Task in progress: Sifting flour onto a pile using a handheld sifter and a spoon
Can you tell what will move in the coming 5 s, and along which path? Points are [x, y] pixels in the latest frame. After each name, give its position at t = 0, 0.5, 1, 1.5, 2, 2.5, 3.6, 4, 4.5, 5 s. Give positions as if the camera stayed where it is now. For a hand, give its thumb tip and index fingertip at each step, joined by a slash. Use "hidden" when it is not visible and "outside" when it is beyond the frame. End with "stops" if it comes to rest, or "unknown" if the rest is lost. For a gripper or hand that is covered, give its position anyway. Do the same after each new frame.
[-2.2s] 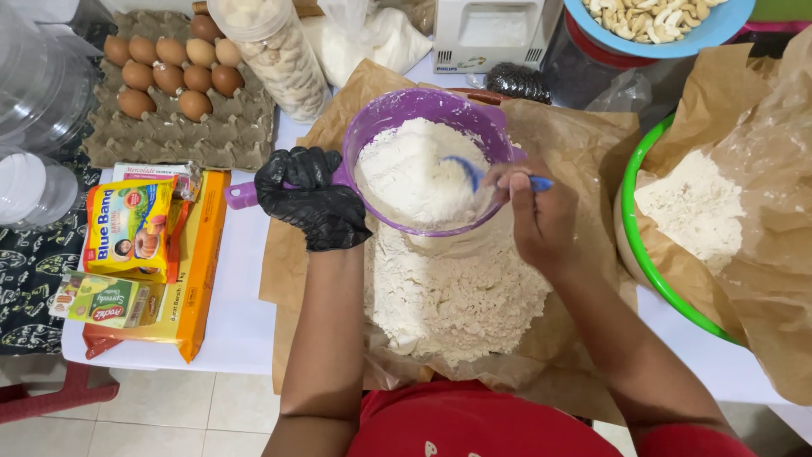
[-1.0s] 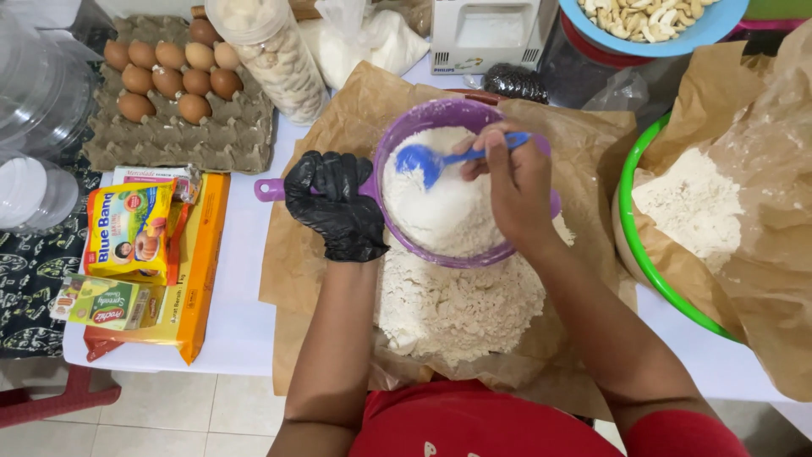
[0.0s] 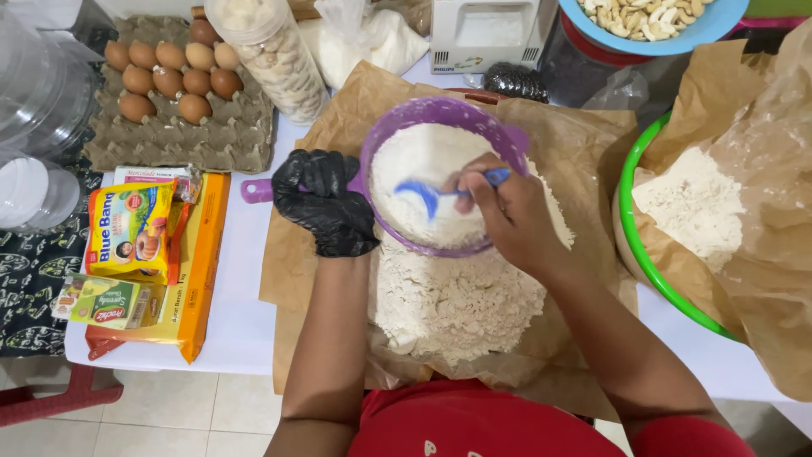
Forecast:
purple handheld sifter: [438, 175] [441, 188] [418, 174] [423, 168] [435, 172] [428, 169] [427, 168] [424, 164] [426, 168] [449, 175]
blue plastic measuring spoon: [441, 193] [436, 129] [471, 170] [469, 193] [440, 160] [476, 157] [441, 228] [459, 218] [453, 172] [430, 147]
left hand: [259, 191]/[295, 192] [280, 197]/[305, 203] [292, 198]/[310, 209] [296, 171]/[316, 195] [288, 170]/[309, 194] [267, 172]/[293, 194] [268, 176]/[291, 195] [258, 184]/[287, 194] [262, 193]/[296, 192] [292, 179]/[321, 191]
right hand: [475, 169]/[466, 187] [458, 146]/[450, 151] [483, 159]/[481, 169] [510, 155]/[497, 174] [472, 177]/[459, 188] [523, 126]/[503, 150] [473, 241]/[459, 240] [495, 217]/[485, 230] [472, 197]/[462, 198] [449, 166]/[435, 174]

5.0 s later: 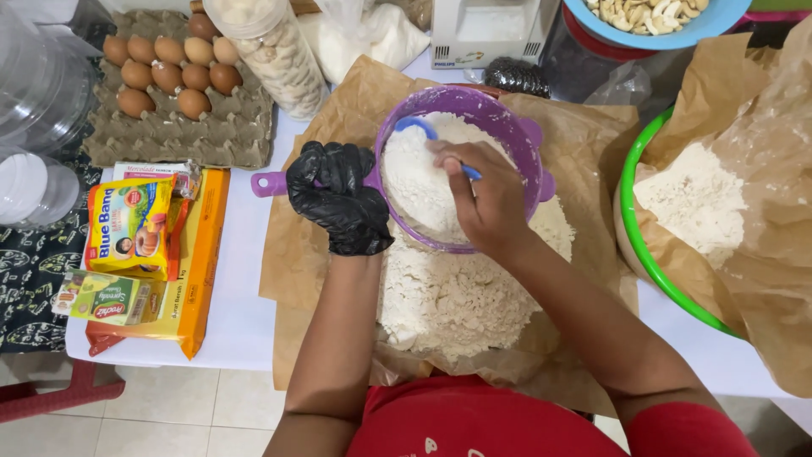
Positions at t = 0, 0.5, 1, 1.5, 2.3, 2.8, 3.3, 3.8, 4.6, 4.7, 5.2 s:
purple handheld sifter: [450, 168] [435, 168] [440, 163] [441, 162] [441, 163] [435, 163] [440, 151] [442, 151] [432, 161] [430, 161] [421, 150]
blue plastic measuring spoon: [431, 138] [466, 193] [461, 162] [480, 132] [445, 186] [462, 143] [472, 115] [471, 109] [442, 104] [442, 111] [477, 158]
left hand: [293, 171]/[322, 184] [292, 148]/[307, 176] [274, 162]/[303, 178] [276, 171]/[304, 177] [285, 157]/[301, 185] [282, 123]/[295, 153] [285, 114]/[305, 138] [304, 127]/[332, 145] [301, 121]/[322, 156] [303, 121]/[321, 156] [288, 140]/[314, 162]
right hand: [451, 158]/[437, 166] [508, 161]/[489, 187] [495, 181]/[487, 195] [531, 124]/[509, 140] [468, 199]/[459, 198] [507, 128]/[492, 149] [532, 79]/[506, 95] [537, 77]/[509, 92] [479, 117]/[467, 125] [474, 120]/[467, 126] [490, 124]/[483, 145]

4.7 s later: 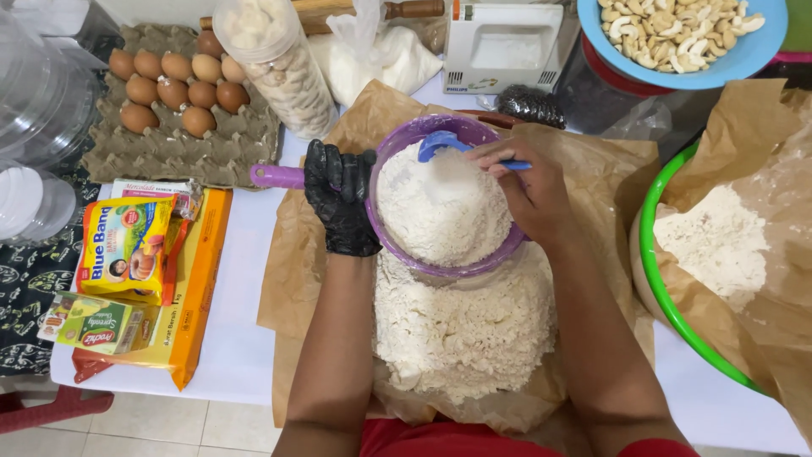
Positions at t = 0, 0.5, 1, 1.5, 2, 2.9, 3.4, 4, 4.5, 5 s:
purple handheld sifter: [443, 194] [433, 182] [445, 189] [447, 193] [449, 195] [459, 197] [459, 199] [461, 202] [458, 203] [453, 201]
blue plastic measuring spoon: [461, 149] [495, 198] [472, 183] [465, 169] [466, 189] [463, 181] [455, 190] [445, 184] [519, 163] [479, 177]
left hand: [312, 150]/[330, 186] [295, 169]/[322, 192] [315, 159]/[336, 192] [318, 155]/[334, 192] [323, 156]/[337, 193] [332, 153]/[345, 192] [332, 156]/[345, 194] [336, 157]/[349, 197] [336, 155]/[347, 195] [332, 154]/[343, 192]
right hand: [494, 160]/[485, 165] [511, 165]/[502, 184] [514, 154]/[493, 174] [517, 177]/[492, 182] [520, 159]/[495, 179] [491, 173]/[478, 187] [479, 185]/[469, 204] [478, 168]/[472, 174] [546, 156]/[531, 156] [505, 185]/[494, 185]

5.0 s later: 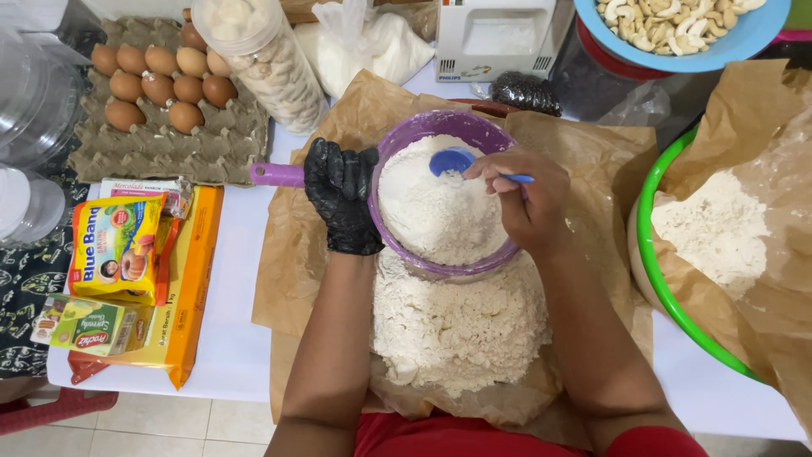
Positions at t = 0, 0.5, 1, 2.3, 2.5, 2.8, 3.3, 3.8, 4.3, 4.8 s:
blue plastic measuring spoon: [468, 166] [462, 195] [469, 173] [474, 153] [473, 168] [463, 150] [487, 177] [462, 182] [472, 154] [481, 159]
right hand: [494, 174]/[484, 174] [474, 158]/[476, 161] [482, 156]/[477, 150] [488, 150]/[484, 164] [479, 163]/[481, 177] [479, 159]/[476, 165] [484, 158]/[494, 171] [489, 137]/[479, 157] [514, 149]/[498, 160] [504, 132]/[496, 147]

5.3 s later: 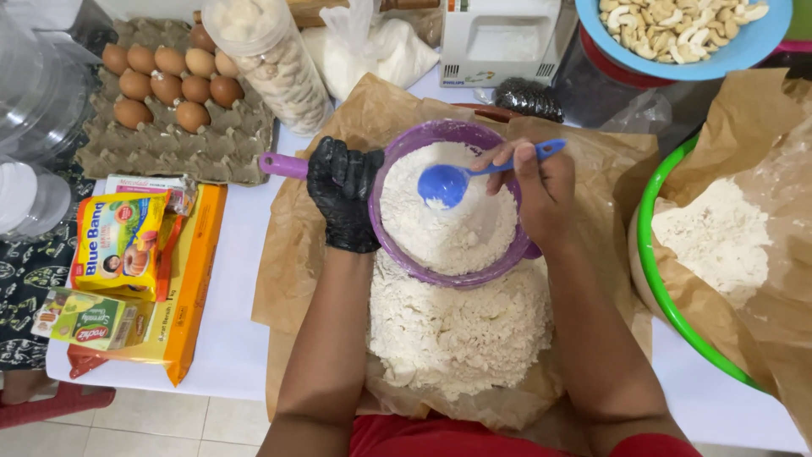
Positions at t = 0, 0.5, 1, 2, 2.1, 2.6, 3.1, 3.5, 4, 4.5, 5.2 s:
blue plastic measuring spoon: [476, 173] [478, 158] [484, 159] [436, 212] [446, 218] [463, 183] [477, 185] [472, 203] [478, 176] [459, 208] [475, 199]
left hand: [323, 143]/[331, 180] [330, 142]/[338, 181] [334, 145]/[341, 181] [341, 146]/[344, 180] stops
right hand: [525, 145]/[495, 167] [514, 147]/[495, 158] [515, 151]/[500, 163] [447, 186]/[447, 218] [454, 181]/[455, 219] [480, 170]/[481, 188] [484, 164]/[483, 174] [483, 172]/[478, 189] [490, 168]/[483, 183] [479, 192]/[470, 206] [487, 178]/[483, 195]

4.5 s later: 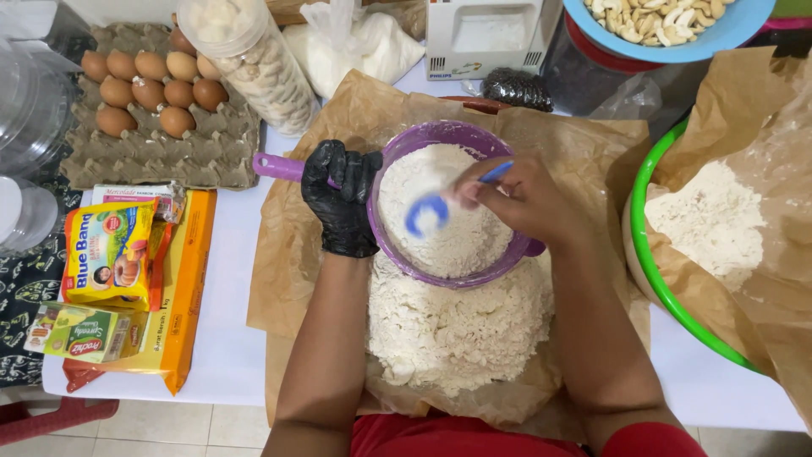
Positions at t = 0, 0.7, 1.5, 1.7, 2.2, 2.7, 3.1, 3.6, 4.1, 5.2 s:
blue plastic measuring spoon: [448, 202] [463, 192] [485, 182] [467, 208] [457, 174] [457, 163] [442, 177] [428, 199] [444, 197] [435, 167]
right hand: [467, 185]/[459, 200] [475, 171]/[471, 187] [481, 164]/[483, 172] [461, 173]/[462, 194] [466, 167]/[463, 178] [481, 135]/[466, 154] [457, 157]/[448, 167] [442, 172]/[434, 188] [450, 168]/[450, 183] [464, 141]/[455, 158]

